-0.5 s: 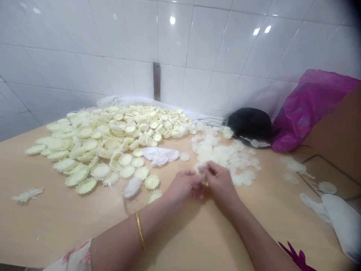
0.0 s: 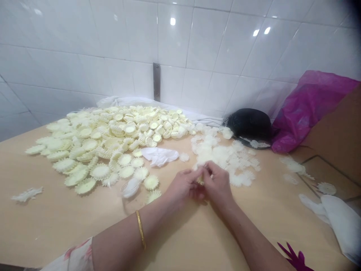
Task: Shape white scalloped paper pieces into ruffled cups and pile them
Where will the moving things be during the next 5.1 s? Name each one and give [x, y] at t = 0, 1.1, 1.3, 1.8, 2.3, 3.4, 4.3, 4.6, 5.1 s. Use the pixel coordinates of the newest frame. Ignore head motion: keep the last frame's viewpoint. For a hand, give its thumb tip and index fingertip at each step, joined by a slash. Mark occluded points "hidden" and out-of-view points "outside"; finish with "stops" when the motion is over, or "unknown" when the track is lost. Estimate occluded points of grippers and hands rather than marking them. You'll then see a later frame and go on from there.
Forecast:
small stack of pale scalloped paper pieces: [200, 180] [202, 185] [195, 173] [186, 163] [189, 166] [194, 182] [195, 170] [200, 172] [202, 169]
left hand: [205, 170]/[203, 175] [201, 180]/[197, 184] [194, 170]/[193, 173] [186, 162]/[184, 165] [188, 165]/[188, 167] [203, 168]/[200, 179] [201, 168]/[198, 170] [202, 170]/[199, 172] [202, 168]/[200, 173]
right hand: [202, 167]/[207, 177] [221, 157]/[227, 169] [205, 165]/[205, 166] [207, 164]/[214, 172] [206, 166]/[205, 163] [198, 175]/[193, 168] [202, 165]/[205, 174] [208, 161]/[210, 170] [212, 158]/[213, 168]

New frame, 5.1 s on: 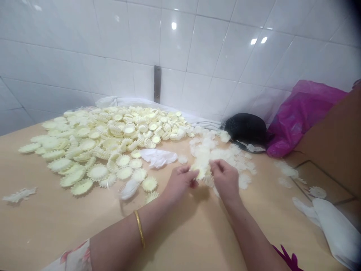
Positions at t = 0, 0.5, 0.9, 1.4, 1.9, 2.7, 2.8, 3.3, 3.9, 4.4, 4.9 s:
small stack of pale scalloped paper pieces: [201, 172] [189, 171] [191, 172] [195, 174] [201, 173] [196, 177] [193, 175] [189, 172] [189, 178] [187, 177] [191, 174]
left hand: [201, 171]/[199, 176] [194, 170]/[189, 178] [198, 174]/[192, 174] [198, 181]/[193, 179] [200, 170]/[196, 177] [195, 183]/[194, 176] [194, 181]/[193, 175] [188, 171]/[184, 171] [191, 177]/[190, 175] unknown
right hand: [211, 160]/[212, 171] [228, 159]/[225, 167] [215, 162]/[210, 159] [197, 172]/[198, 177] [203, 163]/[207, 179] [203, 171]/[198, 174] [203, 174]/[196, 176] [194, 181]/[189, 184] [195, 180]/[186, 181] [194, 189]/[186, 195] [204, 169]/[203, 166]

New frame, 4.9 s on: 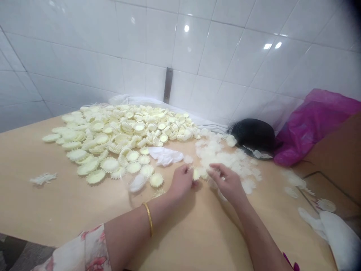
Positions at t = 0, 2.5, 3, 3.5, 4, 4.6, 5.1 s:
small stack of pale scalloped paper pieces: [196, 174] hidden hidden [196, 159] [195, 158] [198, 166] [202, 166]
right hand: [210, 170]/[209, 167] [168, 167]/[162, 171] [198, 170]/[187, 158] [203, 162]/[199, 163] [200, 163]/[201, 164] [205, 163]/[203, 169] [207, 162]/[208, 166]

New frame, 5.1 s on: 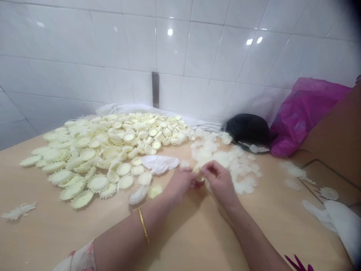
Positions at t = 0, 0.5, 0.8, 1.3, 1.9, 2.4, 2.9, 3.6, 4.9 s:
small stack of pale scalloped paper pieces: [198, 172] [206, 177] [206, 177] [202, 176] [195, 180] [201, 169] [203, 175] [206, 182] [200, 171]
left hand: [202, 176]/[194, 174] [209, 175]/[204, 180] [207, 175]/[202, 181] [203, 176]/[204, 179] [201, 167]/[198, 172] [207, 174]/[199, 176] [207, 178]/[199, 181] [207, 178]/[197, 181] [203, 179]/[197, 177]
right hand: [202, 168]/[204, 172] [215, 161]/[216, 168] [215, 160]/[216, 166] [220, 160]/[219, 161] [198, 173]/[198, 172] [204, 167]/[205, 172] [206, 165]/[208, 174] [210, 161]/[211, 171] [200, 169]/[206, 178]

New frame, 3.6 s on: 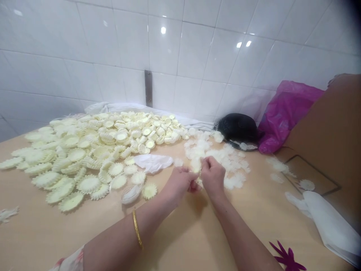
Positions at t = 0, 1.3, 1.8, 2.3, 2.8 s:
small stack of pale scalloped paper pieces: [199, 179] [193, 169] [194, 169] [190, 165] [193, 167]
left hand: [199, 175]/[191, 178] [196, 176]/[190, 174] [193, 167]/[187, 170] [196, 167]/[190, 169] [196, 170]/[191, 172]
right hand: [203, 159]/[204, 168] [193, 167]/[199, 175] [201, 160]/[198, 173] [193, 167]/[192, 167] [194, 165]/[196, 170]

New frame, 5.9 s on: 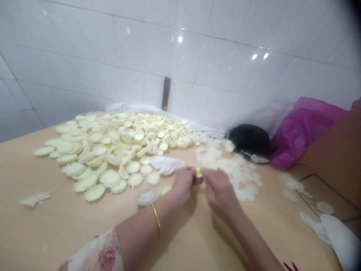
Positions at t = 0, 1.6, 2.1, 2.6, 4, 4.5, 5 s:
right hand: [206, 180]/[195, 173] [136, 202]/[150, 212] [128, 210]/[145, 215] [194, 168]/[185, 173] [210, 173]/[211, 176] [210, 178]/[205, 177] [210, 174]/[208, 176]

